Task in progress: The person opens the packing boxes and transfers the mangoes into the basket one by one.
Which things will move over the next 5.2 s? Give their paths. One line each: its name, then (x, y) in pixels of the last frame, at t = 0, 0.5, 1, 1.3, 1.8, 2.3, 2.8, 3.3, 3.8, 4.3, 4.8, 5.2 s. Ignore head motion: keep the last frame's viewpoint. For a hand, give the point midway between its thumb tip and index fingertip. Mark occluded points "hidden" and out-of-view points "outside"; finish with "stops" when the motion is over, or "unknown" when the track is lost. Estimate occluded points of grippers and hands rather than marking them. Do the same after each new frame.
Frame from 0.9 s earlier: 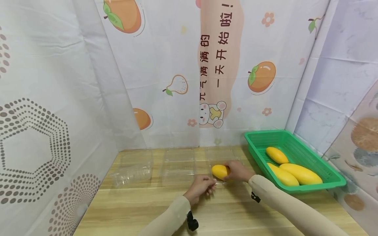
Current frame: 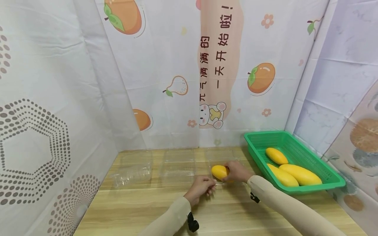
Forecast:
small yellow mango: (220, 172) (221, 171) (223, 166) (225, 164) (229, 159) (233, 155) (238, 150) (243, 149) (249, 148) (255, 145) (262, 143) (268, 142)
right hand: (222, 178) (224, 177) (226, 172) (228, 169) (231, 165) (235, 161) (239, 156) (245, 156) (250, 155) (257, 152) (264, 151) (269, 150)

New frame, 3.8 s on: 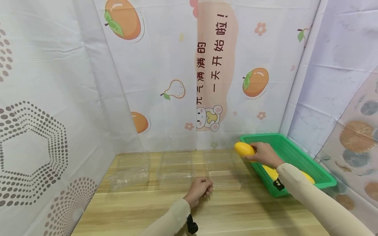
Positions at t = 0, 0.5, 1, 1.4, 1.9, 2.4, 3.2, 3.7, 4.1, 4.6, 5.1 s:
small yellow mango: (245, 149) (251, 146) (257, 145) (263, 144) (268, 145) (274, 146) (281, 151) (277, 154) (270, 157) (269, 161) (264, 160)
right hand: (246, 156) (252, 153) (259, 153) (264, 151) (269, 150) (276, 152) (285, 158) (281, 159) (275, 162) stops

